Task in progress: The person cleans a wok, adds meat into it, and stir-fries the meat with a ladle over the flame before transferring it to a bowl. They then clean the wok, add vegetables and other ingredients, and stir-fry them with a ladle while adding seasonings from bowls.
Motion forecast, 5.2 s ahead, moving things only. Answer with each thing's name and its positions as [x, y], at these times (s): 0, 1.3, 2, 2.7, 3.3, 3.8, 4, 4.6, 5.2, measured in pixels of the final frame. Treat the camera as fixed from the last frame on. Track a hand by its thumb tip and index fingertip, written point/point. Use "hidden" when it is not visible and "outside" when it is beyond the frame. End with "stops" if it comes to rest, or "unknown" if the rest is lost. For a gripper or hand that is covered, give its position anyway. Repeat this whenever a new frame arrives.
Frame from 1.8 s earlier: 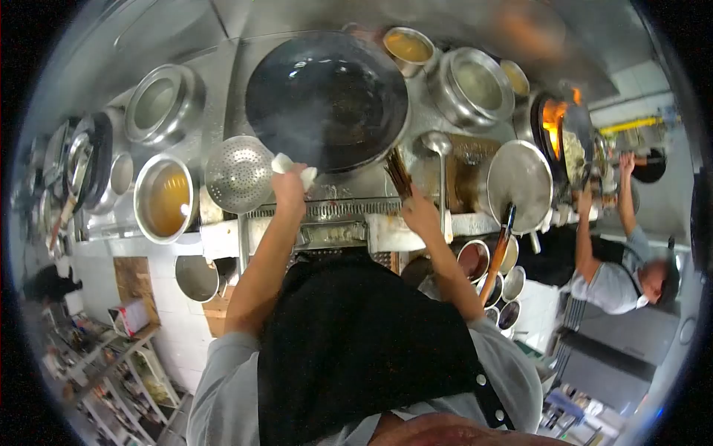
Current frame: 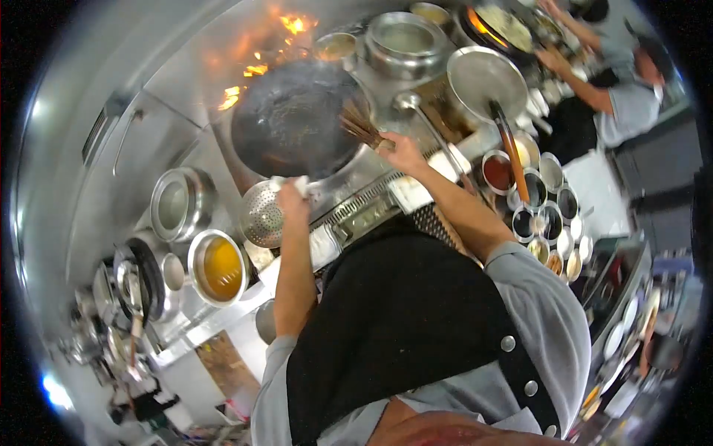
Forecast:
black wok: [302, 120] [318, 105] [293, 134] [300, 122] stops
small white cloth: [292, 184] [301, 163] [299, 195] [261, 306] [354, 375] [351, 363] [364, 343] [412, 388] [510, 439]
bamboo wok brush: [365, 129] [302, 88] [405, 151] stops
long steel ladle with wooden grip: [435, 134] [435, 134] [431, 136] [391, 128] [256, 251] [266, 212] [331, 145] [383, 140] [345, 143]
left hand: [295, 187]/[293, 177] [312, 161]/[289, 155] [298, 182]/[300, 185] [273, 305]/[261, 301] [360, 370]/[359, 375] [355, 356]/[354, 359] [370, 339]/[368, 343] [416, 384]/[414, 387] outside/[506, 443]
right hand: [379, 147]/[383, 132] [318, 107]/[318, 104] [456, 168]/[455, 151] [402, 204]/[399, 182] [261, 286]/[253, 275] [281, 239]/[276, 244] [364, 177]/[355, 177] [425, 186]/[412, 165] [389, 202]/[378, 188]

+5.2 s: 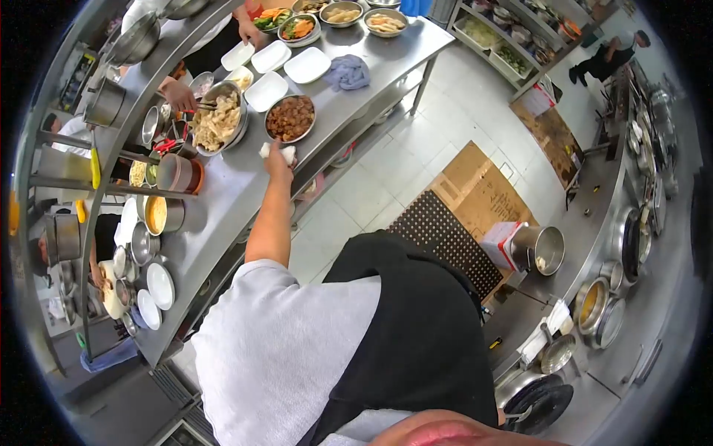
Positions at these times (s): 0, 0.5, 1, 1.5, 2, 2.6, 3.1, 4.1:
small white cloth: [278, 153] [303, 169] [534, 293] [574, 408] [549, 430] [586, 388] [591, 390] [585, 385]
long steel ladle with wooden grip: [517, 416] [516, 413] [507, 419] [508, 422] [509, 426] [519, 433] [525, 426] [525, 421]
metal bowl with golden interior: [291, 119] [325, 148] [544, 319] [559, 416] [543, 432] [570, 405] stops
brown meat pieces: [291, 118] [322, 147] [527, 282] [551, 389] [524, 401] [533, 408] stops
left hand: [277, 137]/[279, 142] [312, 160]/[306, 155] [532, 305]/[537, 297] [567, 406]/[576, 403] [554, 425]/[556, 428] [578, 394]/[586, 385] [582, 395]/[591, 387] [579, 392]/[578, 390]
right hand: [499, 403]/[505, 408] [500, 401]/[506, 405] [486, 416]/[495, 423] [486, 423]/[494, 429] [489, 429]/[495, 435] [509, 432]/[510, 436] [515, 426]/[516, 432] [518, 422]/[519, 425]

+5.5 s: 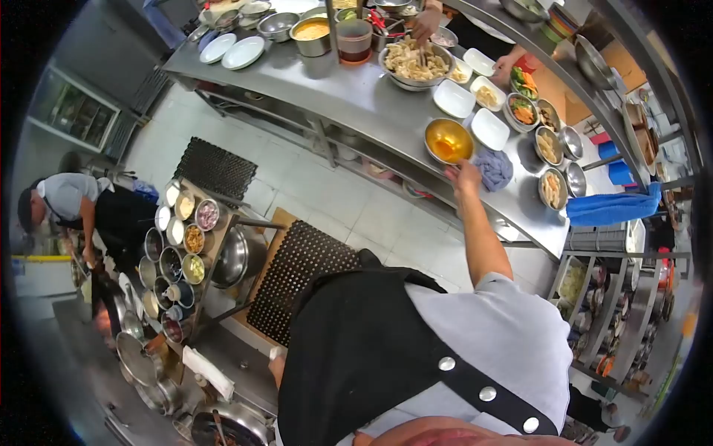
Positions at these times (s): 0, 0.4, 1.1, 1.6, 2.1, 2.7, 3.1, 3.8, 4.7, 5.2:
small white cloth: [276, 353] [279, 347] [285, 333] [294, 372] [279, 361] [296, 352] [315, 366] [366, 368] [276, 355] [311, 375]
metal bowl with golden interior: [449, 142] [523, 167] [513, 154] hidden hidden hidden hidden hidden hidden hidden
small metal seasoning spoon: hidden hidden hidden hidden [161, 194] [171, 186] [141, 262] [172, 422] [174, 195] [156, 221]
left hand: [290, 348]/[288, 348] [292, 329]/[290, 328] [291, 331]/[287, 334] [298, 366]/[301, 370] [281, 356]/[282, 357] [288, 345]/[298, 343] [312, 365]/[322, 366] [363, 360]/[365, 360] [276, 351]/[282, 354] [330, 365]/[336, 364]
right hand: [461, 156]/[458, 157] [522, 180]/[520, 180] [449, 144]/[461, 141] [173, 197]/[178, 188] [161, 186]/[164, 185] [170, 174]/[173, 175] [135, 242]/[138, 243] [167, 416]/[168, 415] [173, 188]/[174, 187] [151, 218]/[153, 216]

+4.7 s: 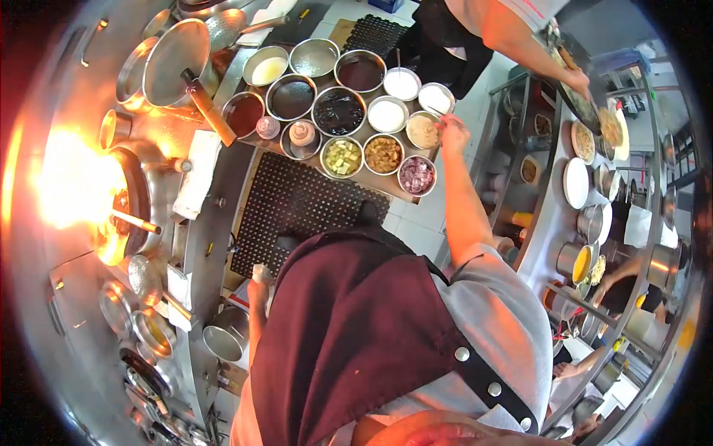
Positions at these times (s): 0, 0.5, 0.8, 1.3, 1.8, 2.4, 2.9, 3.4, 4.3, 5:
small white cloth: [261, 273] [246, 297] [240, 307] [246, 292] [253, 274] [240, 289] [230, 300] [230, 303] [228, 310] [128, 250]
long steel ladle with wooden grip: [125, 217] [125, 217] [125, 217] [125, 217] [125, 217] [125, 217] [125, 217] [125, 217] [125, 217] [117, 230]
brown meat pieces: [120, 219] [120, 219] [120, 219] [120, 219] [120, 219] [120, 219] [120, 219] [120, 219] [120, 219] [108, 235]
small metal seasoning spoon: [438, 111] [413, 107] [179, 141] [132, 170] [442, 106] [440, 103] [124, 177] [160, 168] hidden hidden
left hand: [267, 276]/[263, 275] [263, 307]/[264, 308] [245, 308]/[244, 309] [275, 329]/[275, 333] [257, 269]/[261, 267] [276, 309]/[272, 309] [235, 300]/[235, 304] [268, 323]/[266, 321] [233, 310]/[228, 308] [121, 245]/[123, 244]
right hand: [450, 113]/[449, 111] [420, 103]/[420, 99] [193, 124]/[198, 120] [145, 155]/[146, 150] [456, 111]/[453, 109] [456, 106]/[454, 103] [129, 160]/[132, 159] [176, 158]/[177, 154] [262, 116]/[275, 96] [134, 245]/[123, 231]

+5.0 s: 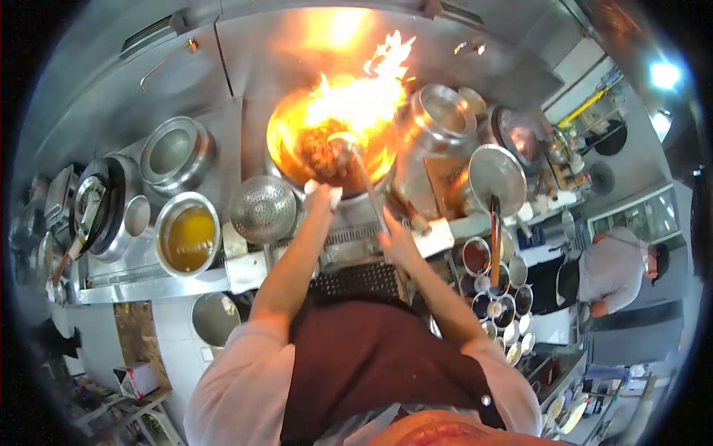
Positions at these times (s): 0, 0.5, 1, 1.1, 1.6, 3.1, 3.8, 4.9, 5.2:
black wok: [332, 140] [328, 163] [331, 157] [336, 143] stops
small white cloth: [324, 193] [307, 229] [309, 217] [310, 193] [281, 284] [334, 320] [310, 355] [344, 309] [320, 252]
long steel ladle with wooden grip: [367, 184] [372, 184] [385, 163] [379, 161] [359, 173] [515, 324] [509, 318] [447, 208] [383, 178]
brown meat pieces: [323, 151] [331, 149] [336, 137] [336, 149] stops
left hand: [329, 181]/[327, 181] [313, 215]/[312, 215] [312, 205]/[313, 204] [313, 179]/[316, 184] [289, 278]/[290, 272] [341, 327]/[333, 320] [322, 358]/[315, 356] [356, 313]/[345, 307] [316, 237]/[328, 243]
right hand: [383, 228]/[385, 203] [396, 234]/[397, 207] [397, 222]/[402, 194] [388, 215]/[396, 191] [368, 206]/[370, 185] [507, 350]/[509, 340] [505, 344]/[504, 336] [462, 245]/[454, 240] [388, 210]/[390, 190]

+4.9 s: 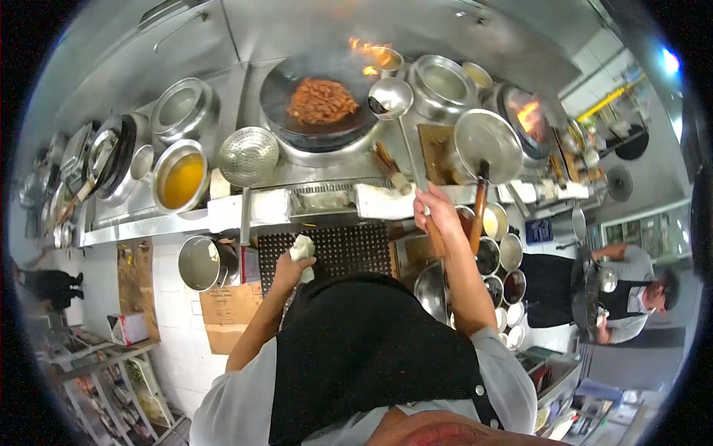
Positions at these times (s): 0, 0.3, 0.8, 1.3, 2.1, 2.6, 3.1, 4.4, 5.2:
black wok: [320, 103] [320, 103] [310, 115] [312, 119] [320, 100] stops
small white cloth: [302, 252] [281, 188] [278, 174] [281, 182] [260, 232] [260, 339] [253, 268] [261, 315] [292, 134]
long steel ladle with wooden grip: [409, 151] [354, 125] [343, 117] [351, 120] [329, 105] [347, 101] [347, 109] [347, 109] [373, 125]
left hand: [312, 257]/[305, 252] [277, 173]/[291, 181] [285, 161]/[286, 159] [287, 167]/[287, 167] [266, 231]/[268, 231] [262, 328]/[258, 333] [256, 275]/[252, 274] [269, 314]/[263, 317] [291, 122]/[298, 129]
right hand: [419, 188]/[413, 183] [354, 154]/[360, 137] [356, 158]/[364, 129] [365, 163]/[370, 133] [340, 142]/[343, 118] [353, 136]/[361, 115] [355, 138]/[361, 115] [361, 135]/[360, 112] [377, 167]/[384, 141]

